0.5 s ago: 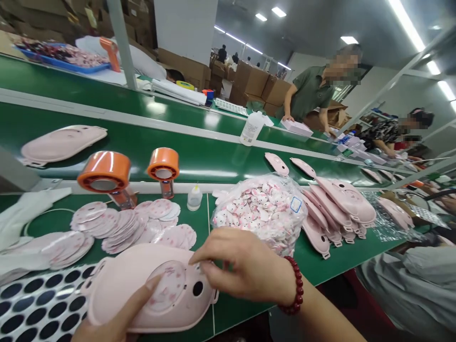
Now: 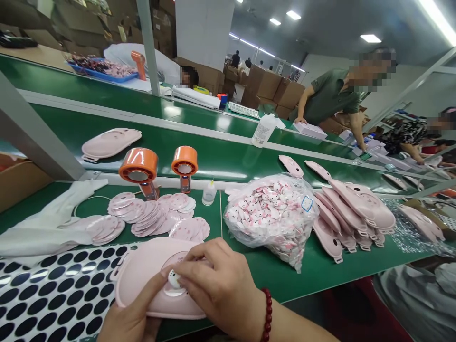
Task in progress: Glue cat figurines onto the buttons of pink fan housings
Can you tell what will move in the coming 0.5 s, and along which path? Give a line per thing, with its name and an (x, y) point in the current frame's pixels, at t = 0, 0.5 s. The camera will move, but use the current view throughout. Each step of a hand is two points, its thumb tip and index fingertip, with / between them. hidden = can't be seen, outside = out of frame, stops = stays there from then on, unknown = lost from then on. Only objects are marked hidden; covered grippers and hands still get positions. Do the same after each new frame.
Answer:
left hand: (169, 265)/(158, 254) (175, 274)/(159, 263)

